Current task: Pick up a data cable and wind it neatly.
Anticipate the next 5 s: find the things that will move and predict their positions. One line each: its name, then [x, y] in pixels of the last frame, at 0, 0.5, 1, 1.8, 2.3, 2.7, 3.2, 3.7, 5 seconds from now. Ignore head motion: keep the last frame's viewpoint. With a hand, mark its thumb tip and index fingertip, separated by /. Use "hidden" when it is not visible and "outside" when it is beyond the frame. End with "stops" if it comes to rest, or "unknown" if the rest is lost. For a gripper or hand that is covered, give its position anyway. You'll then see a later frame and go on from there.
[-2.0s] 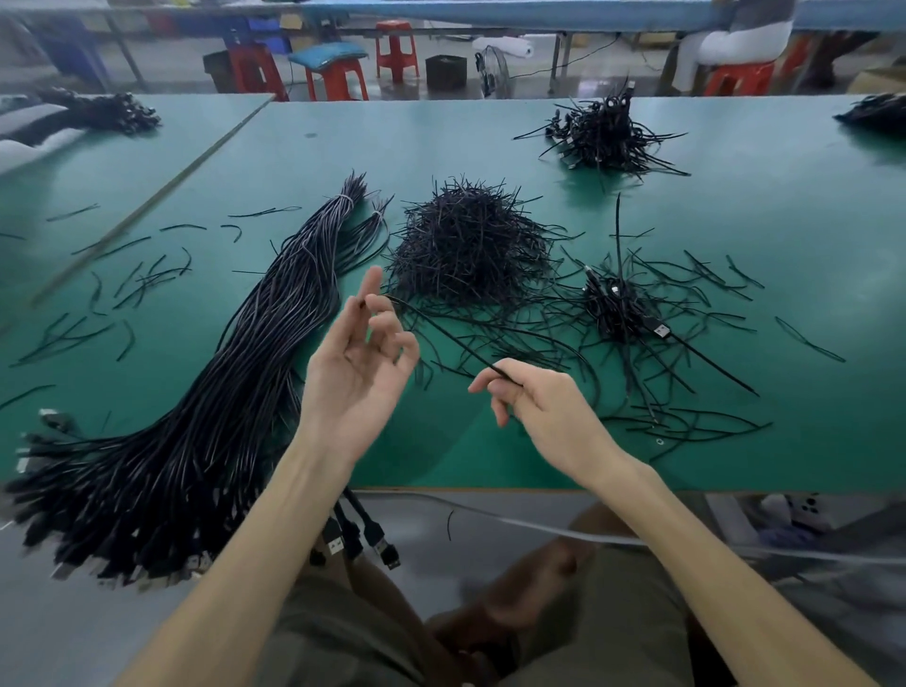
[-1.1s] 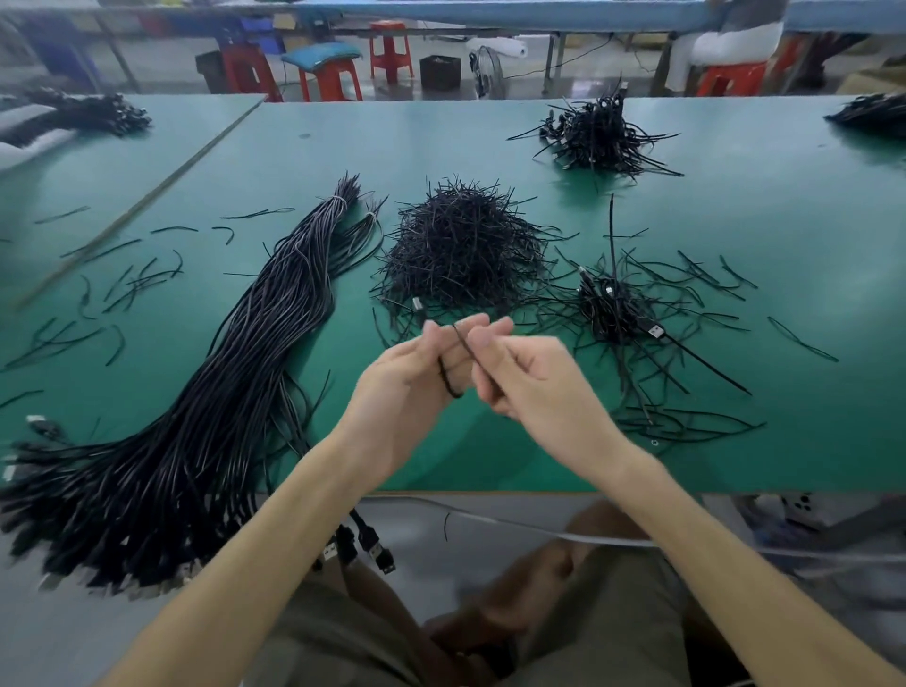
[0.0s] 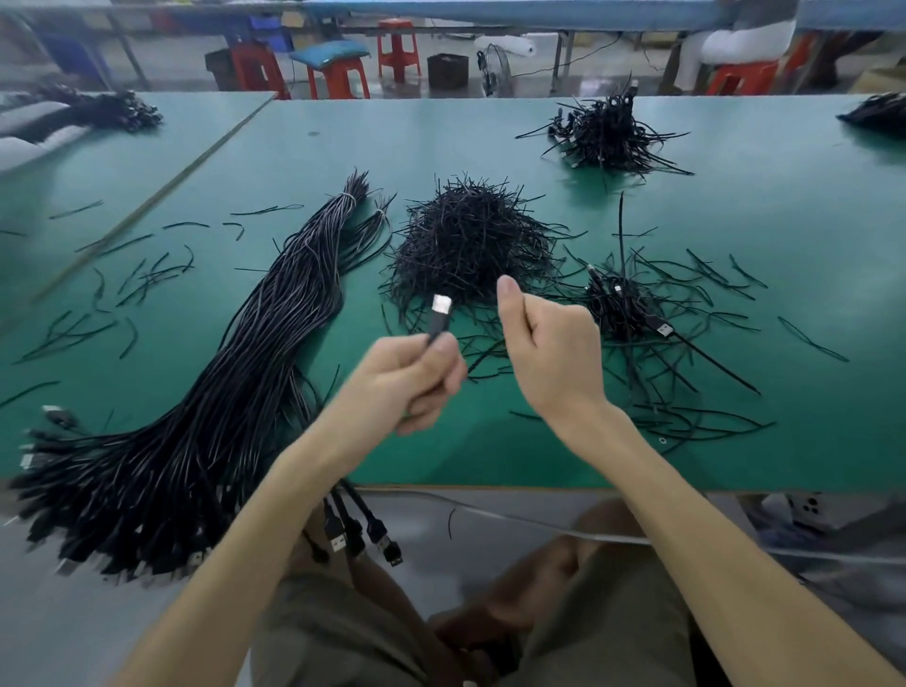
black USB data cable: [436, 337] [422, 357] [421, 358] [446, 386] [447, 389] [445, 388] [454, 383] [446, 383] [460, 409]
left hand: [454, 343]/[451, 391] [416, 322]/[460, 329] [403, 322]/[423, 331] [450, 358]/[457, 377] [456, 367]/[468, 390] [442, 358]/[461, 381] [449, 353]/[466, 379] [453, 367]/[466, 401] [457, 385]/[446, 419]
right hand: [505, 278]/[534, 343] [441, 344]/[436, 358] [445, 364]/[458, 382] [435, 397]/[458, 417] [431, 404]/[448, 397] [426, 388]/[445, 402] [431, 389]/[448, 388] [447, 395]/[468, 408] [448, 425]/[482, 413]

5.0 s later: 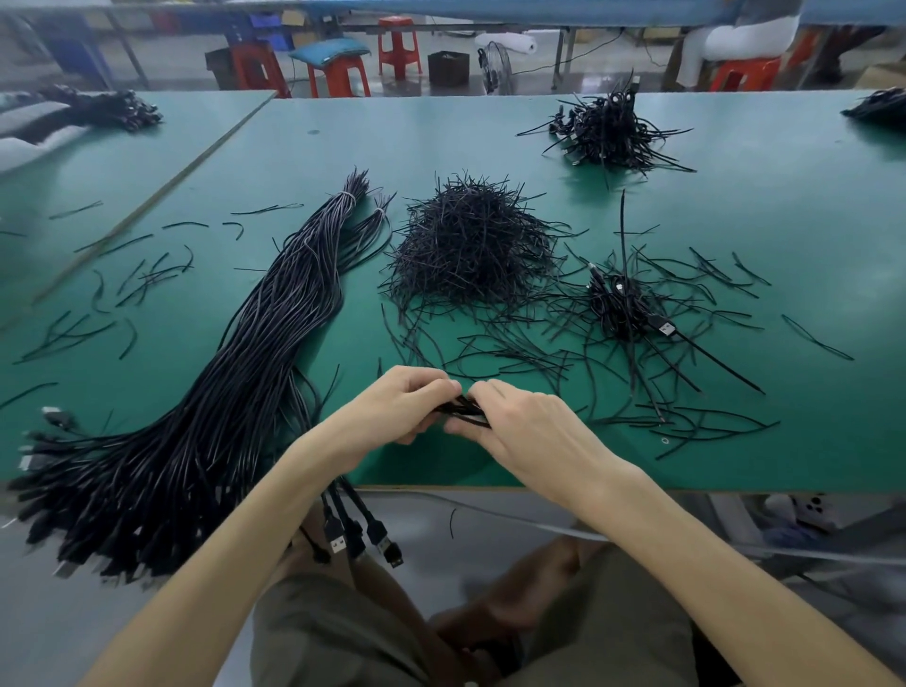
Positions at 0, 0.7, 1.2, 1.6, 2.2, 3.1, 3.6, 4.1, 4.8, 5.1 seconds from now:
black USB data cable: [460, 409] [457, 423] [453, 413] [450, 408] [459, 378] [396, 293] [417, 304] [472, 325] [470, 322] [463, 316]
left hand: [457, 385]/[446, 420] [458, 416]/[450, 444] [455, 383]/[439, 413] [452, 382]/[432, 416] [462, 373]/[451, 407] [399, 299]/[402, 333] [424, 306]/[422, 346] [464, 327]/[447, 363] [462, 325]/[447, 361] [462, 317]/[449, 360]
right hand: [448, 426]/[482, 413] [460, 426]/[475, 439] [460, 398]/[463, 407] [455, 423]/[470, 394] [468, 378]/[467, 376] [460, 379]/[469, 378] [495, 349]/[498, 355] [489, 337]/[493, 344] [490, 340]/[488, 351] [488, 342]/[488, 354]

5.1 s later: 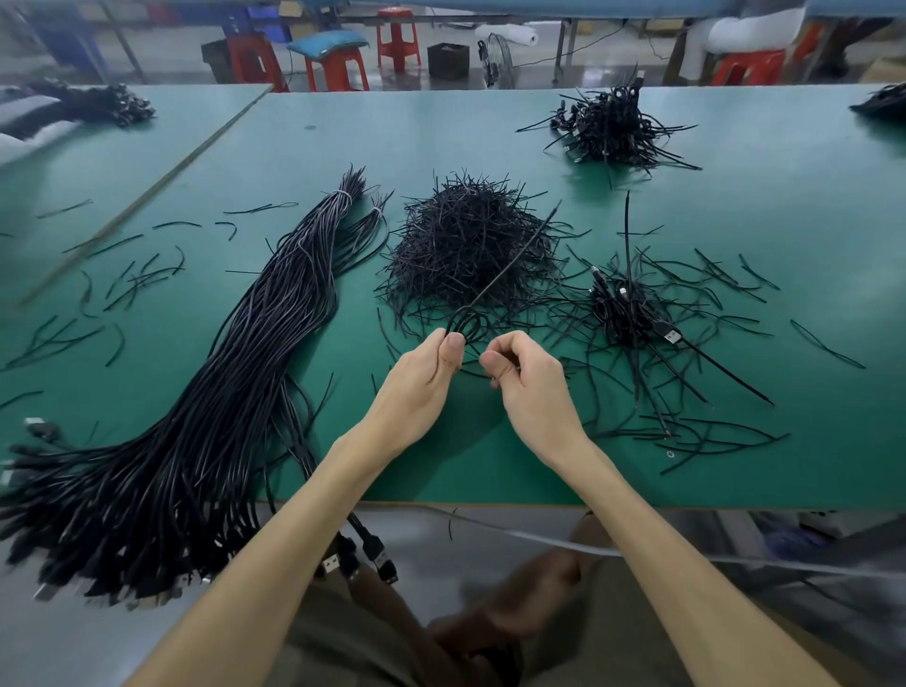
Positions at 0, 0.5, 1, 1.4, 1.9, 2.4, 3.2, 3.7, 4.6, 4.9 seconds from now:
black USB data cable: [460, 327] [467, 336] [479, 364] [466, 357] [453, 363] [460, 378] [470, 365] [488, 345] [484, 346] [481, 348]
left hand: [460, 329]/[446, 371] [453, 328]/[443, 374] [462, 352]/[455, 398] [448, 331]/[477, 381] [435, 338]/[429, 380] [450, 343]/[423, 394] [453, 329]/[424, 387] [466, 354]/[483, 331] [473, 356]/[477, 355] [479, 367]/[476, 337]
right hand: [487, 353]/[487, 366] [471, 357]/[477, 350] [462, 373]/[449, 327] [453, 376]/[459, 352] [444, 382]/[457, 362] [436, 390]/[461, 359] [469, 373]/[465, 378] [483, 355]/[485, 368] [490, 351]/[501, 374] [492, 350]/[499, 372]

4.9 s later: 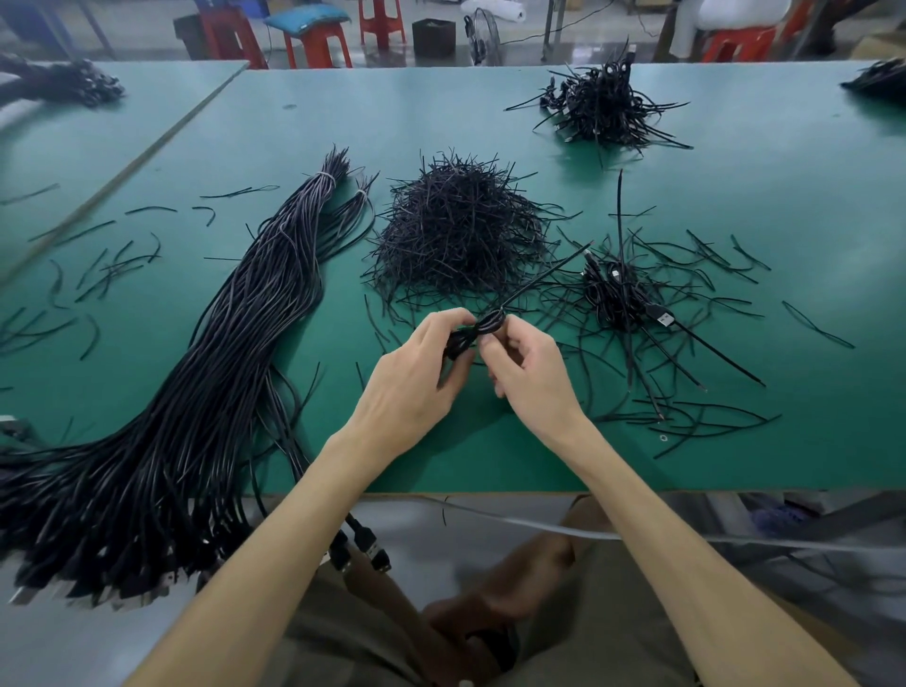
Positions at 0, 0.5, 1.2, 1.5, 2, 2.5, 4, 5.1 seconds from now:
black USB data cable: [471, 333] [469, 329] [454, 324] [461, 330] [454, 280] [458, 318] [447, 369] [641, 291]
black twist tie: hidden hidden [475, 326] [479, 330] hidden hidden [468, 357] hidden
left hand: [469, 352]/[466, 321] [458, 339]/[451, 325] [463, 346]/[464, 313] [465, 335]/[454, 300] [459, 280]/[452, 298] [445, 340]/[475, 304] [461, 343]/[458, 363] [425, 360]/[419, 341]
right hand: [483, 335]/[490, 357] [478, 333]/[482, 355] [488, 327]/[491, 343] [481, 319]/[478, 329] [469, 310]/[477, 324] [484, 317]/[490, 334] [477, 360]/[494, 360] [638, 290]/[648, 290]

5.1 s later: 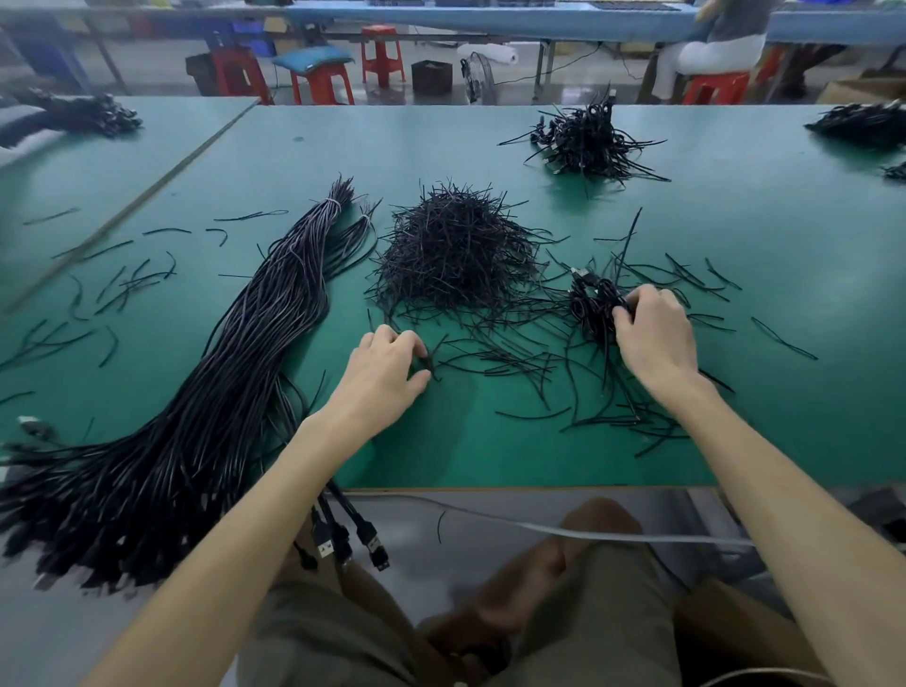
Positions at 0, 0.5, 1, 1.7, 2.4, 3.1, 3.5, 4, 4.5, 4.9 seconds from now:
black USB data cable: hidden hidden hidden [287, 305] [435, 364] [414, 333] [454, 375] [425, 319] [456, 361] [466, 352]
left hand: [426, 369]/[420, 352] [404, 362]/[408, 352] [281, 338]/[274, 313] [288, 327]/[279, 320] [437, 367]/[439, 375] [369, 354]/[362, 393] [464, 357]/[461, 396] [398, 295]/[432, 297] [469, 335]/[466, 397] [479, 373]/[477, 377]
right hand: [621, 306]/[631, 306] [547, 337]/[553, 310] [487, 372]/[490, 355] [492, 374]/[492, 367] [481, 397]/[451, 355] [502, 355]/[499, 347] [472, 370]/[478, 366] [471, 374]/[478, 381] [467, 372]/[505, 396] [507, 351]/[512, 386]

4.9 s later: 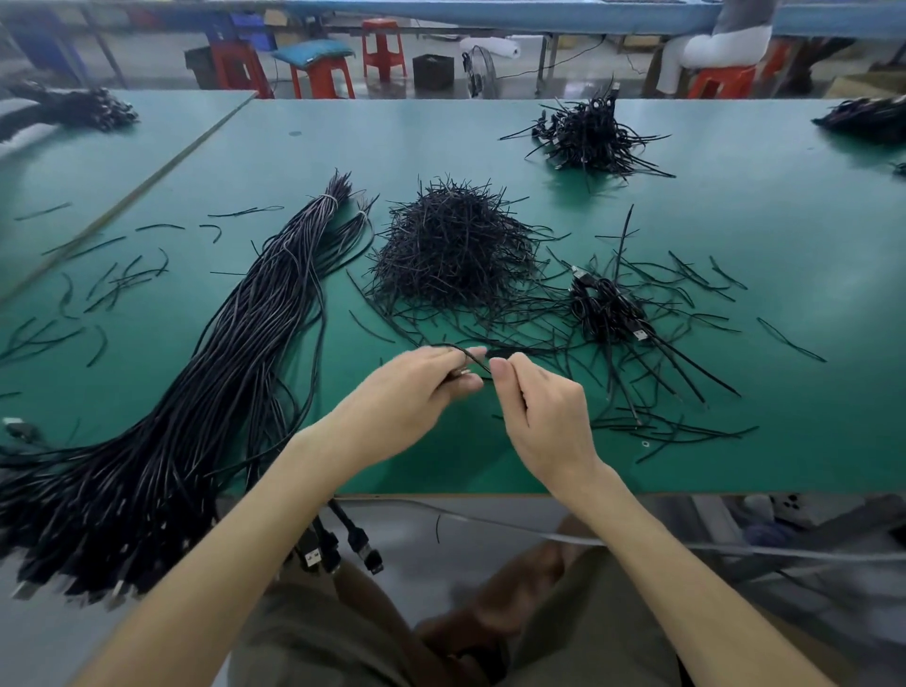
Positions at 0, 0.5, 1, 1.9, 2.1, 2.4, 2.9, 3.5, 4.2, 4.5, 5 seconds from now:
black USB data cable: [462, 354] [426, 309] [445, 358] [460, 364] [471, 376] [445, 354] [456, 379] [452, 365] [453, 381] [450, 349] [432, 331]
left hand: [475, 377]/[474, 380] [416, 269]/[455, 291] [461, 390]/[471, 385] [479, 388]/[488, 370] [467, 339]/[509, 341] [427, 301]/[445, 319] [452, 323]/[457, 368] [448, 375]/[444, 367] [462, 385]/[436, 406] [438, 343]/[418, 380] [420, 328]/[431, 369]
right hand: [503, 354]/[509, 390] [481, 365]/[500, 405] [506, 355]/[506, 401] [513, 352]/[506, 396] [516, 353]/[512, 400] [487, 362]/[506, 406] [449, 392]/[470, 349] [465, 391]/[472, 346] [472, 386]/[464, 386] [486, 371]/[503, 321] [523, 361]/[527, 364]

